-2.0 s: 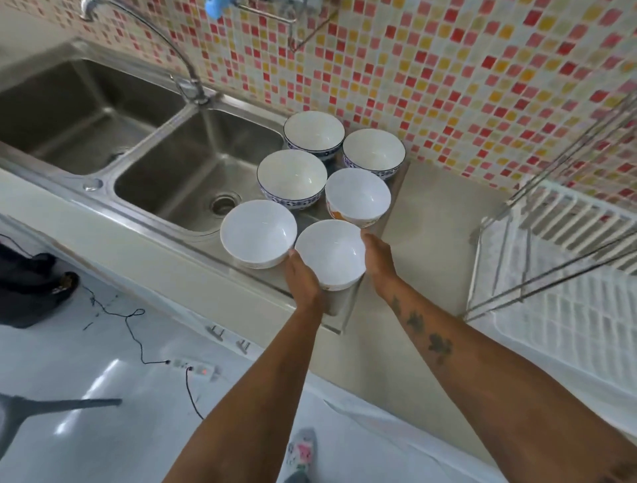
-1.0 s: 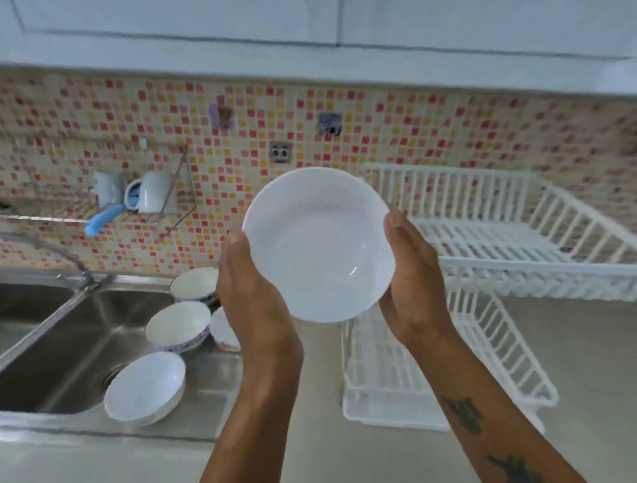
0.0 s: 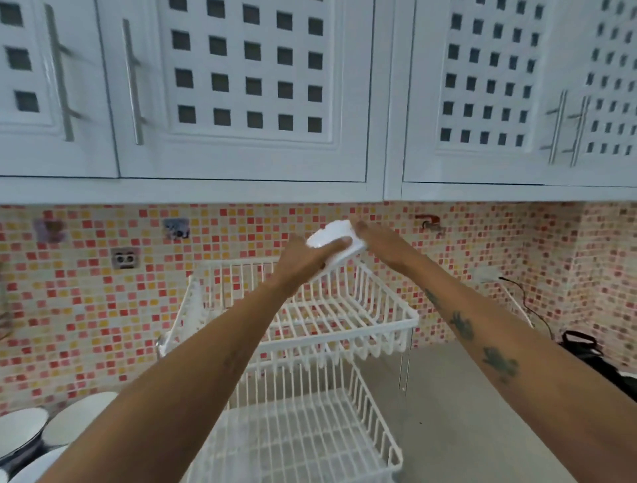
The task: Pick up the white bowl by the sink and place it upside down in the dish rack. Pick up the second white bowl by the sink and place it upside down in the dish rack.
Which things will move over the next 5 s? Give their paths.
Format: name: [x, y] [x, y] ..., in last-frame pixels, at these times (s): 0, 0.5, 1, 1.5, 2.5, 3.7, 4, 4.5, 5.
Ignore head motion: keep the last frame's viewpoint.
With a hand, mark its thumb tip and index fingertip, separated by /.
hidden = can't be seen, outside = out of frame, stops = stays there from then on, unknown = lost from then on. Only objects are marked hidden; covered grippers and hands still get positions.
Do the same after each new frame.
white bowl with bear print: [335, 244] [344, 299] [349, 306] [335, 318] stops
white bowl with bear print: outside outside outside outside outside outside outside outside [250, 218]
left hand: [348, 236]/[320, 246] [358, 312]/[319, 282] [359, 328]/[330, 294] [269, 263]/[272, 270] outside outside outside outside [204, 194]/[269, 219]
right hand: [350, 214]/[343, 233] [341, 278]/[346, 284] [356, 289]/[356, 290] [297, 248]/[291, 263] outside outside outside [64, 329]/[28, 316] [331, 190]/[296, 166]

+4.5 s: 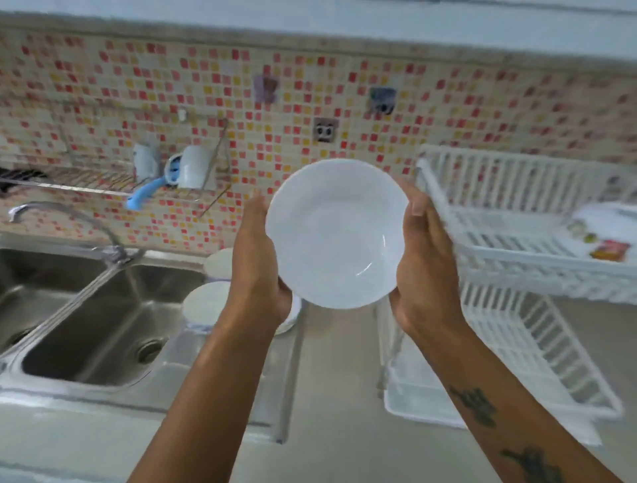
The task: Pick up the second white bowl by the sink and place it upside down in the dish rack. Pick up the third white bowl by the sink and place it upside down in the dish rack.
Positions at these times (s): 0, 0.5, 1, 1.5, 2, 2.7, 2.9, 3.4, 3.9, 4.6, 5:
white bowl with bear print: [338, 233] outside outside outside outside [633, 234] stops
white bowl with cartoon print: [290, 313] [290, 313] [290, 313] [290, 313] [290, 313] [290, 313] [290, 313] [290, 313] [290, 313] [275, 308] [278, 284]
left hand: [270, 193]/[301, 194] outside outside outside/[611, 188] outside/[592, 192] [504, 131]/[493, 145] [360, 140]/[368, 159] [197, 269]/[214, 278] [235, 302]/[249, 319] [248, 312]/[251, 313] [250, 284]/[255, 280]
right hand: [418, 193]/[394, 171] outside outside outside outside [629, 153]/[608, 119] [503, 126]/[486, 110] [290, 241]/[283, 249] [301, 280]/[299, 289] [293, 288]/[291, 294] [304, 268]/[297, 270]

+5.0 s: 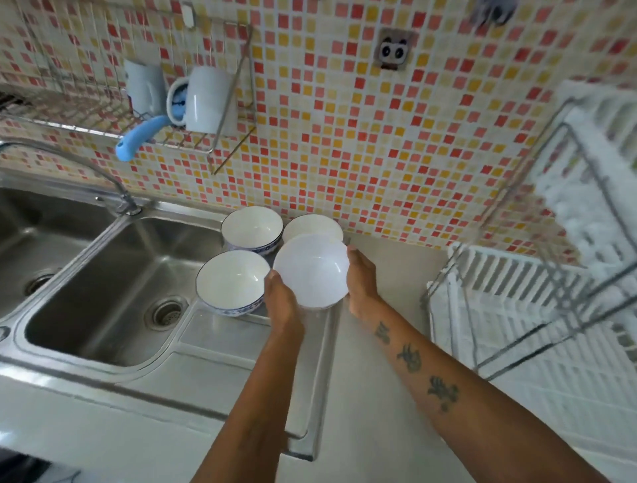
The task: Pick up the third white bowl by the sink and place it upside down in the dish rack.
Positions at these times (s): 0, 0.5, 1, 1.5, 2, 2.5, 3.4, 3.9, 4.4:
white bowl with cartoon print: [313, 271] [505, 263] hidden outside outside outside outside outside outside

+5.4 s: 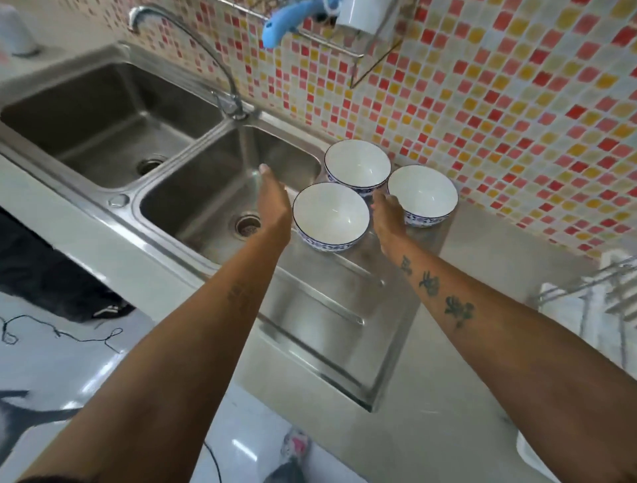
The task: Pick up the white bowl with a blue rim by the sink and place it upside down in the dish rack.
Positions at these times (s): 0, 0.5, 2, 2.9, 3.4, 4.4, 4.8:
blue-rimmed patterned bowl: [330, 216] [330, 216] hidden outside outside outside outside
left hand: [265, 166]/[292, 181] [287, 185]/[313, 193] unknown
right hand: [375, 193]/[368, 201] [360, 202]/[351, 203] unknown

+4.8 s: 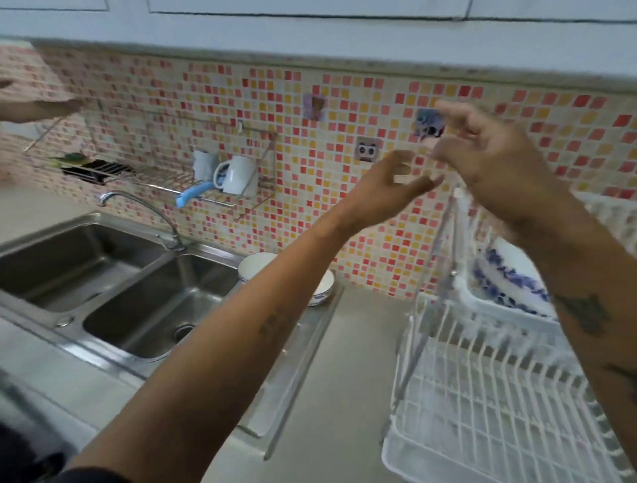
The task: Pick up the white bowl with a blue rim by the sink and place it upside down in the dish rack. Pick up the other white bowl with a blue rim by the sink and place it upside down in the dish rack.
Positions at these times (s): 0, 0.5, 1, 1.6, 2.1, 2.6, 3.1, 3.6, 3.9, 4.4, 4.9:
blue-rimmed patterned bowl: [321, 287] [321, 287] [307, 281] [310, 272] [289, 198] [611, 160] outside [615, 232] [603, 248] [592, 260] [582, 262]
left hand: [439, 175]/[417, 160] [247, 256]/[262, 274] [283, 276]/[286, 275] [281, 263]/[292, 262] unknown
right hand: [419, 137]/[426, 96] [313, 243]/[317, 258] [330, 264]/[329, 268] [339, 268]/[338, 267] [357, 191]/[345, 172] outside outside [616, 287]/[621, 194] [594, 298]/[611, 208] [581, 308]/[604, 222] [577, 317]/[598, 230]

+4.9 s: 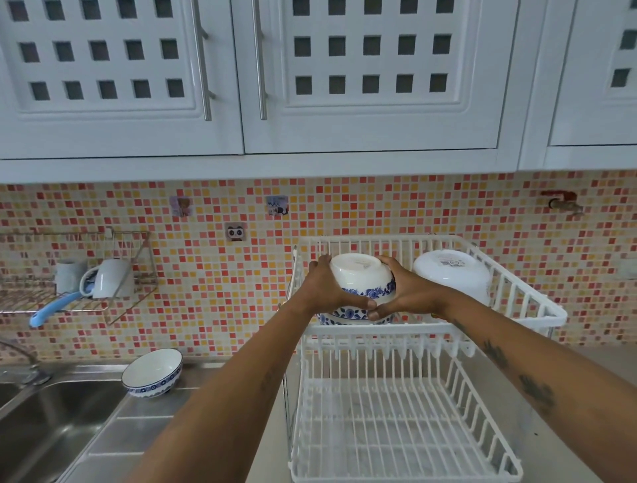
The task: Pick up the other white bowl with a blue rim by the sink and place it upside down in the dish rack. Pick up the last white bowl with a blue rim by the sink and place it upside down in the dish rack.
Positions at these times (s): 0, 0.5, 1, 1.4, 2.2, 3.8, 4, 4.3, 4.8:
blue-rimmed patterned bowl: [152, 372] [152, 372] [152, 372] [152, 372] [152, 372] [158, 330] [181, 314] [225, 285] [339, 209]
left hand: [370, 303]/[335, 260] [368, 304]/[331, 259] [362, 267]/[319, 238] [224, 248]/[237, 255] [73, 363]/[106, 377] [98, 322]/[127, 314] unknown
right hand: [369, 318]/[372, 258] [369, 320]/[370, 258] [349, 285]/[357, 227] [237, 230]/[233, 229] [166, 349]/[175, 357] [189, 319]/[184, 307] unknown

